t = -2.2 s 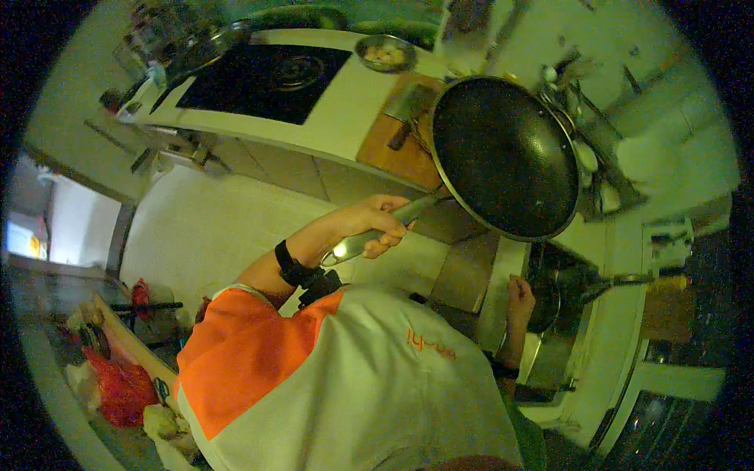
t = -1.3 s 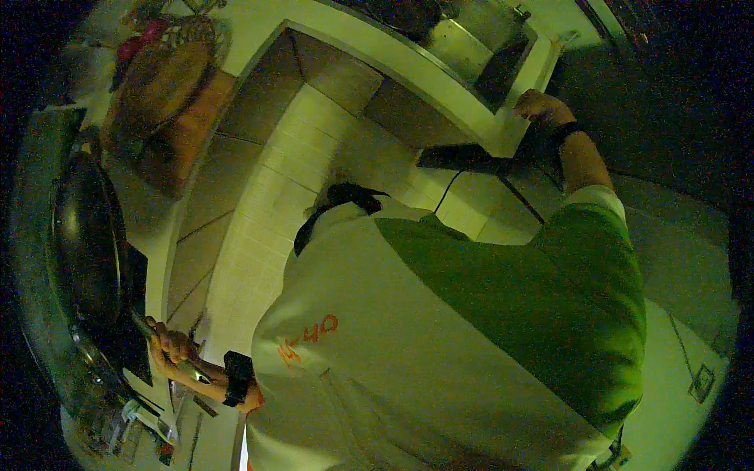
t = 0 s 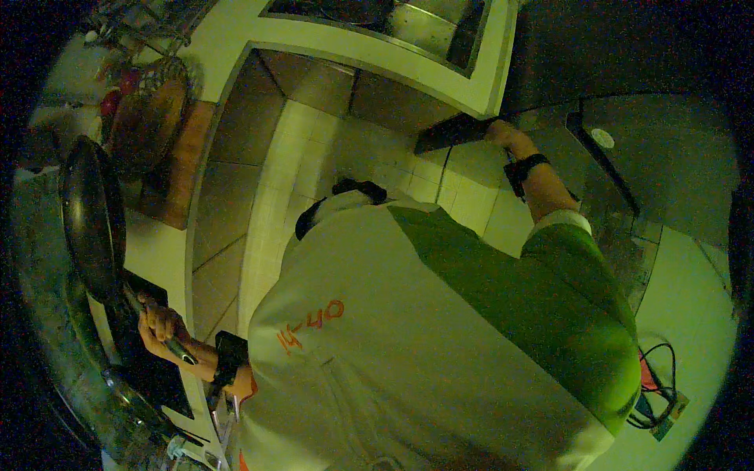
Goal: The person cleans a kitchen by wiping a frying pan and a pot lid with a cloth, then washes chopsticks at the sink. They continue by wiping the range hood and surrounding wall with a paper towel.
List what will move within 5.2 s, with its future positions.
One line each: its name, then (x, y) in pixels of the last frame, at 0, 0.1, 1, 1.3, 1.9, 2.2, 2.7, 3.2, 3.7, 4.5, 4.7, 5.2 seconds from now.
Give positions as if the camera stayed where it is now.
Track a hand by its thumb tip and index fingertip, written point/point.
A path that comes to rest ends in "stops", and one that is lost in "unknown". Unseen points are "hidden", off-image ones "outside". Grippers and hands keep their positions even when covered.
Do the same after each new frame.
black frying pan with grey handle: (93, 219) (93, 217) (110, 317) (130, 301) (133, 293) stops
left hand: (143, 316)/(146, 312) (143, 316)/(146, 312) (173, 352)/(171, 347) (181, 334)/(180, 332) (187, 315)/(188, 306) (194, 337)/(201, 320) (224, 364)/(233, 369) (261, 409)/(271, 412) (337, 444)/(345, 442) (378, 452)/(383, 449) (388, 451)/(392, 448) (397, 462)/(400, 458)
right hand: (486, 131)/(488, 126) (481, 137)/(481, 135) (309, 141)/(309, 142) (295, 168)/(295, 166) (254, 191)/(255, 191) (230, 198)/(230, 196) (206, 249)/(208, 253) (246, 350)/(250, 349) (286, 428)/(290, 426) (320, 467)/(323, 462) outside/(333, 467) outside

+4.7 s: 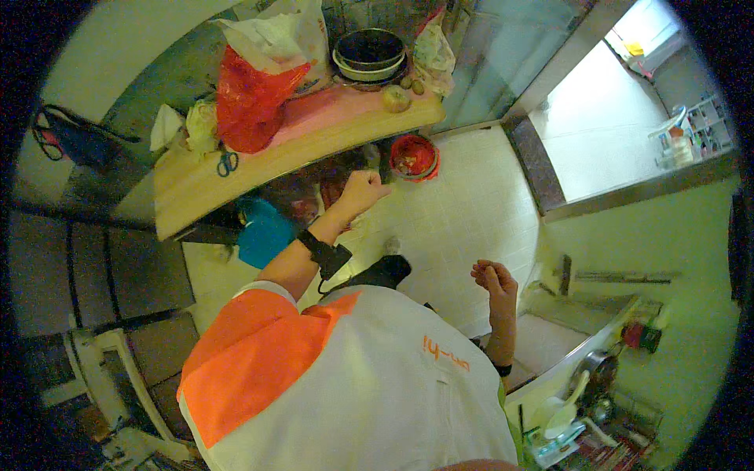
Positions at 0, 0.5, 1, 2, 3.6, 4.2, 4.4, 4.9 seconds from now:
left hand: (387, 191)/(372, 194) (421, 140)/(406, 144) (405, 142)/(394, 150) (462, 174)/(447, 182) (418, 241)/(393, 238) (388, 342)/(367, 346) (388, 358)/(372, 365) (388, 361)/(380, 372)
right hand: (490, 266)/(480, 264) (508, 200)/(499, 201) (513, 150)/(505, 153) (548, 162)/(539, 164) (480, 158)/(475, 162) (383, 247)/(381, 251) (348, 275)/(349, 279) (314, 294)/(319, 294)

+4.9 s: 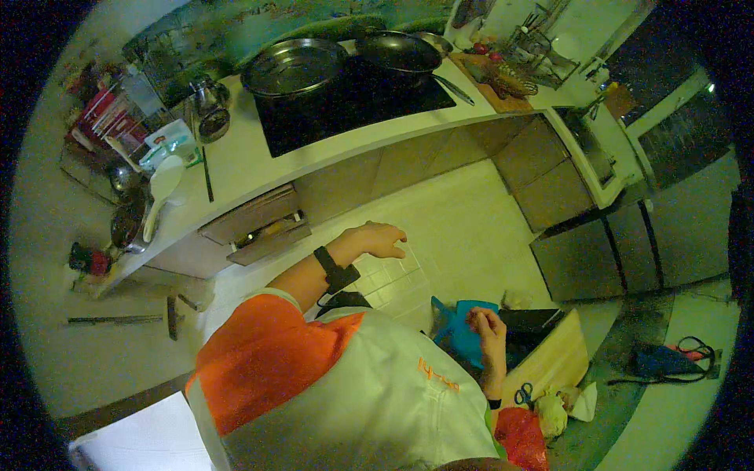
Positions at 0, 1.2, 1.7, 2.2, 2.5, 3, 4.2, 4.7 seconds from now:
left hand: (402, 258)/(401, 240) (447, 120)/(438, 117) (540, 22)/(552, 2) (615, 68)/(639, 66) (627, 50)/(649, 49) (588, 39)/(610, 34) (298, 135)/(291, 139) (240, 185)/(232, 192)
right hand: (479, 315)/(473, 313) (518, 163)/(511, 166) (513, 112)/(508, 115) (500, 96)/(494, 99) (498, 101)/(491, 104) (481, 110)/(474, 113) (358, 86)/(359, 98) (344, 93)/(342, 100)

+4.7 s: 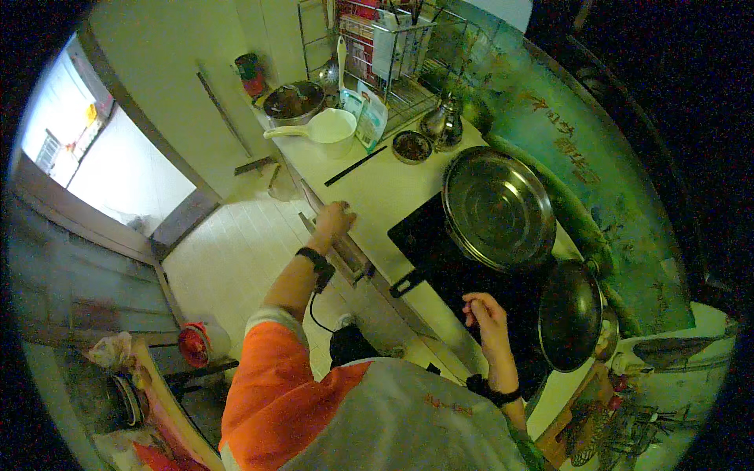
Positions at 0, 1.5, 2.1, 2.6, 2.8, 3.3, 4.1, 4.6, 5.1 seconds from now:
pair of black chopsticks: (356, 166) (402, 192) (391, 223) (458, 302) (508, 347) (504, 362) (265, 212) (175, 249) (189, 178)
left hand: (352, 214)/(344, 207) (357, 230)/(371, 232) (351, 255)/(364, 267) (414, 320)/(403, 332) (465, 365)/(452, 376) (481, 396)/(457, 410) (261, 247)/(260, 273) (179, 265)/(186, 282) (192, 192)/(193, 211)
right hand: (474, 302)/(465, 301) (413, 164)/(409, 161) (407, 179)/(395, 188) (624, 364)/(605, 352) (570, 445)/(547, 443) outside (373, 311)/(359, 330) (245, 215)/(242, 234) (260, 149)/(251, 171)

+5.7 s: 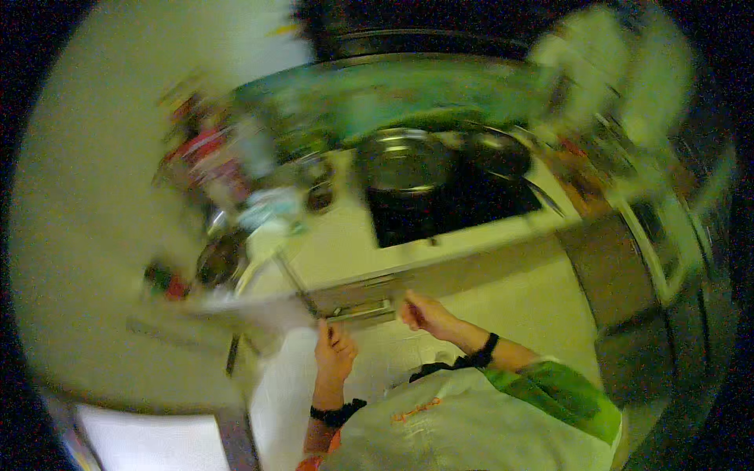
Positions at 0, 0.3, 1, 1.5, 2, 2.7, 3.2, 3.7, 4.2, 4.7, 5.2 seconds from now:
pair of black chopsticks: (299, 288) (441, 255) (610, 217) (639, 209) (642, 218) (635, 214) (639, 212) (641, 217) (640, 214) (635, 216) (632, 217)
small white dishcloth: hidden hidden hidden hidden hidden (646, 225) (638, 198) (640, 196) (647, 215) (625, 216) (634, 219)
left hand: (316, 320)/(332, 342) (432, 269)/(442, 297) (602, 228)/(604, 233) (633, 219)/(635, 222) (637, 223)/(638, 227) (634, 218)/(635, 222) (638, 214)/(639, 217) (640, 218)/(641, 222) (640, 218)/(641, 222) (636, 221)/(636, 224) (631, 222)/(630, 227)
right hand: (411, 290)/(404, 314) (515, 279)/(501, 298) (627, 259)/(616, 264) (674, 240)/(666, 246) (663, 237)/(664, 240) (649, 228)/(648, 227) (640, 198)/(639, 197) (642, 197)/(641, 197) (648, 214)/(645, 214) (629, 216)/(626, 217) (637, 217)/(633, 216)

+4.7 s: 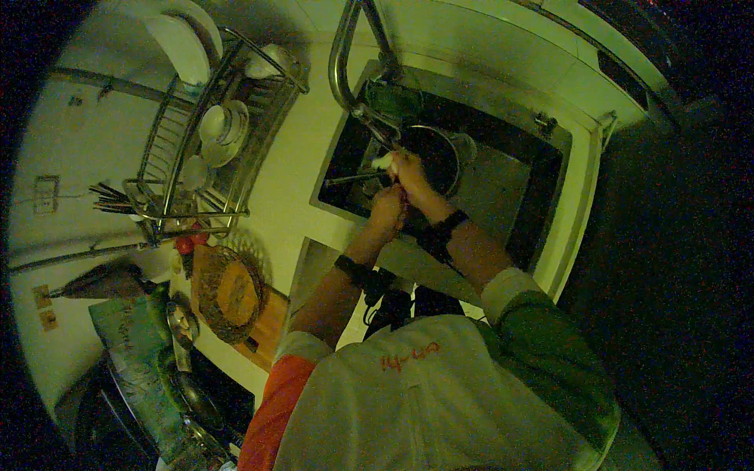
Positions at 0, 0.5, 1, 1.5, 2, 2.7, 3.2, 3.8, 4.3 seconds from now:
pair of black chopsticks: (394, 180) (397, 163) (379, 191) (393, 164) (401, 167) (413, 170) (365, 222) (321, 173) (82, 239)
small white dishcloth: (384, 162) (399, 182) (427, 142) (403, 177) (432, 189) (419, 147) (412, 148) hidden hidden
left hand: (403, 193)/(407, 204) (397, 189)/(404, 197) (378, 214)/(379, 223) (382, 150)/(392, 158) (378, 124)/(391, 128) (412, 182)/(403, 188) (372, 188)/(378, 189) (325, 171)/(332, 170) (82, 234)/(85, 232)
right hand: (393, 152)/(390, 155) (405, 165)/(392, 172) (430, 128)/(414, 137) (402, 161)/(399, 172) (425, 176)/(421, 182) (410, 128)/(399, 142) (412, 131)/(411, 136) (411, 124)/(406, 127) (416, 124)/(415, 124)

